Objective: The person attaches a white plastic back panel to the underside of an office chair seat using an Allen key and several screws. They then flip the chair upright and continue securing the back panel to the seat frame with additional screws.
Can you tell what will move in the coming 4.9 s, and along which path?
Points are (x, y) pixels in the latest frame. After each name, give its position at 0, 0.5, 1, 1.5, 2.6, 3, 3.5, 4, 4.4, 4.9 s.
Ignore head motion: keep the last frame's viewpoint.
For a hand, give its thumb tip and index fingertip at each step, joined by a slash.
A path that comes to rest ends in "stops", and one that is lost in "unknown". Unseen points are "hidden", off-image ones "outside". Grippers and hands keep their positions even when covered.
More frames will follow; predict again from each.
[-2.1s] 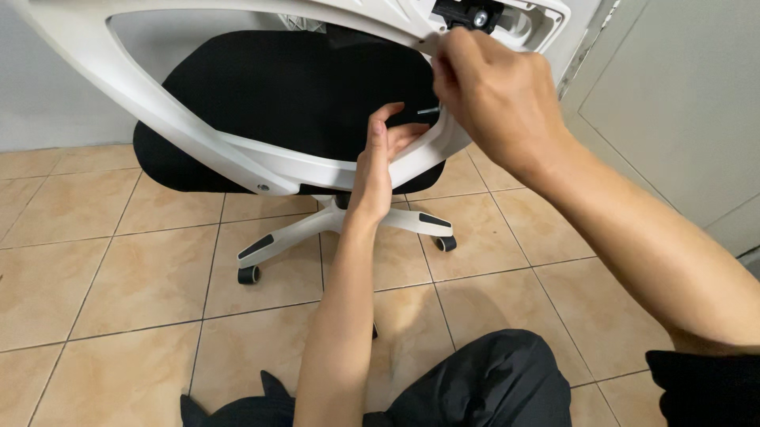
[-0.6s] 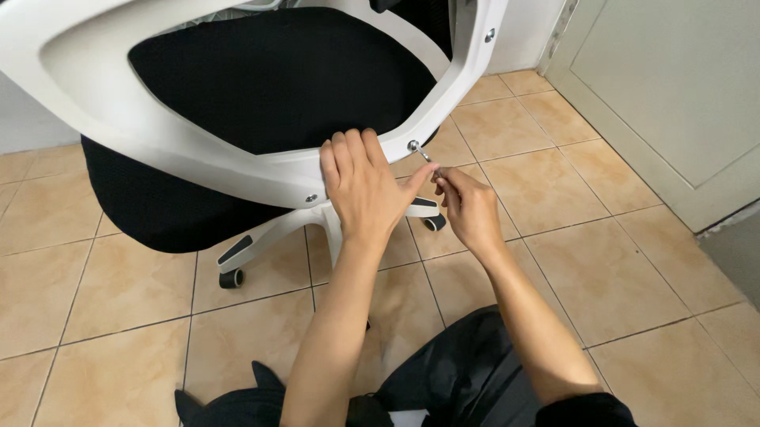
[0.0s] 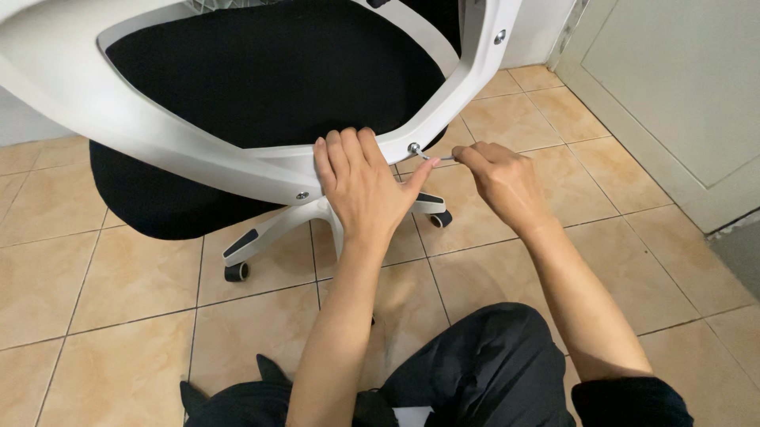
silver Allen key: (439, 159) (435, 160) (423, 171) (404, 172) (311, 213) (317, 202) (343, 197) (334, 200) (356, 223) (358, 198)
black and white office chair: (279, 119) (270, 118) (273, 115) (275, 117) (273, 113) (273, 117) (282, 119) (298, 119) (291, 124) (297, 117)
silver screw: (413, 148) (407, 149) (407, 155) (403, 161) (359, 177) stops
silver screw: (302, 195) (302, 195) (302, 195) (302, 195) (262, 205) (283, 199) (311, 194) (338, 187) (333, 192) (340, 187)
left hand: (435, 158)/(366, 137) (427, 159)/(361, 137) (422, 166)/(356, 138) (416, 167)/(354, 138) (278, 204)/(218, 161) (322, 210)/(245, 164) (341, 203)/(258, 168) (334, 201)/(277, 166) (334, 226)/(290, 193) (365, 206)/(277, 173)
right hand: (473, 160)/(458, 152) (453, 163)/(450, 156) (430, 173)/(439, 181) (397, 189)/(376, 201) (336, 218)/(327, 205) (346, 197)/(333, 189) (364, 191)/(364, 188) (335, 217)/(327, 222) (358, 238)/(350, 235) (367, 204)/(369, 200)

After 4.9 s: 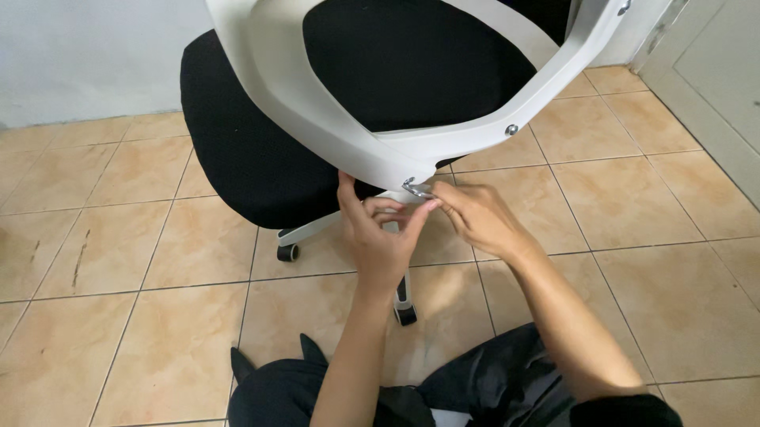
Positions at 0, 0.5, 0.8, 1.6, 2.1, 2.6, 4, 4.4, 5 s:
silver Allen key: (423, 195) (431, 193) (428, 188) (422, 196) (398, 207) (429, 197) stops
left hand: (431, 202)/(351, 164) (435, 200)/(364, 160) (433, 198)/(365, 162) (430, 198)/(363, 163) (415, 208)/(365, 173) (434, 211)/(358, 165) (432, 206)/(371, 174) stops
right hand: (431, 201)/(433, 197) (462, 183)/(453, 180) (461, 174)/(447, 168) (421, 211)/(409, 212) (379, 231)/(363, 224) (464, 195)/(446, 186) (460, 182)/(443, 180) (454, 183)/(439, 181) (453, 198)/(441, 190)

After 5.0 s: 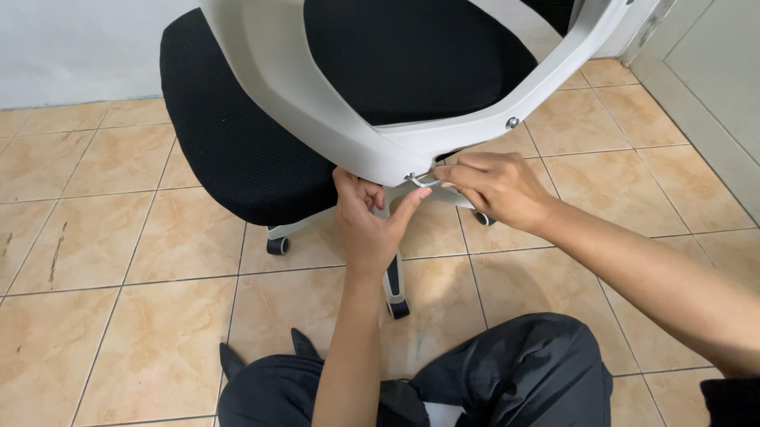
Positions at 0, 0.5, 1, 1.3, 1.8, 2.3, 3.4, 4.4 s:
silver Allen key: (429, 184) (424, 191) (390, 195) (378, 200) (402, 194) (405, 186) (405, 179) (365, 198)
black and white office chair: (370, 104) (368, 105) (355, 99) (355, 99) (355, 99) (357, 104) (350, 101) (363, 102)
silver screw: (410, 177) (407, 178) (387, 175) (381, 180) (388, 176) (387, 183) (387, 178) (394, 179)
left hand: (427, 189)/(365, 157) (424, 190)/(361, 156) (363, 207)/(338, 182) (374, 237)/(369, 227) (378, 227)/(333, 190) (414, 198)/(341, 152) (405, 188)/(341, 151) (372, 211)/(349, 158)
right hand: (450, 183)/(438, 175) (433, 199)/(435, 194) (376, 208)/(366, 216) (372, 217)/(377, 224) (427, 197)/(432, 191) (451, 167)/(449, 159) (426, 174)/(445, 155) (370, 182)/(351, 223)

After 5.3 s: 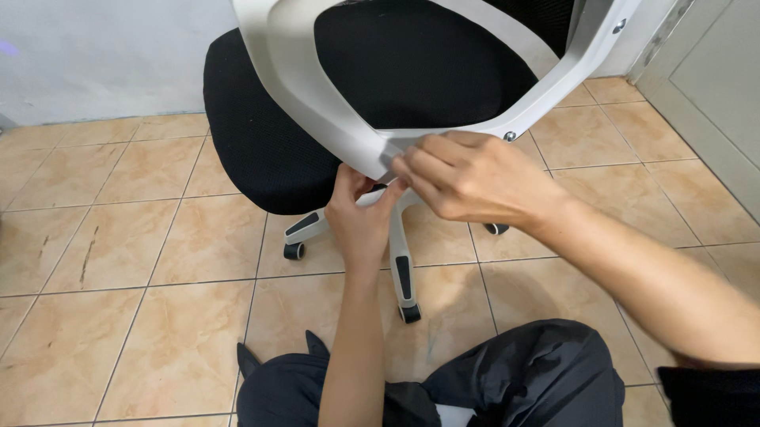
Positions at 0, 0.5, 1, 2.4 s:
silver Allen key: (391, 176) (405, 197) (398, 206) (425, 185)
left hand: (411, 176)/(375, 156) (378, 205)/(362, 160) (394, 234)/(360, 163) (411, 194)/(365, 169)
right hand: (423, 169)/(401, 149) (398, 209)/(401, 219) (379, 222)/(393, 222) (451, 172)/(449, 167)

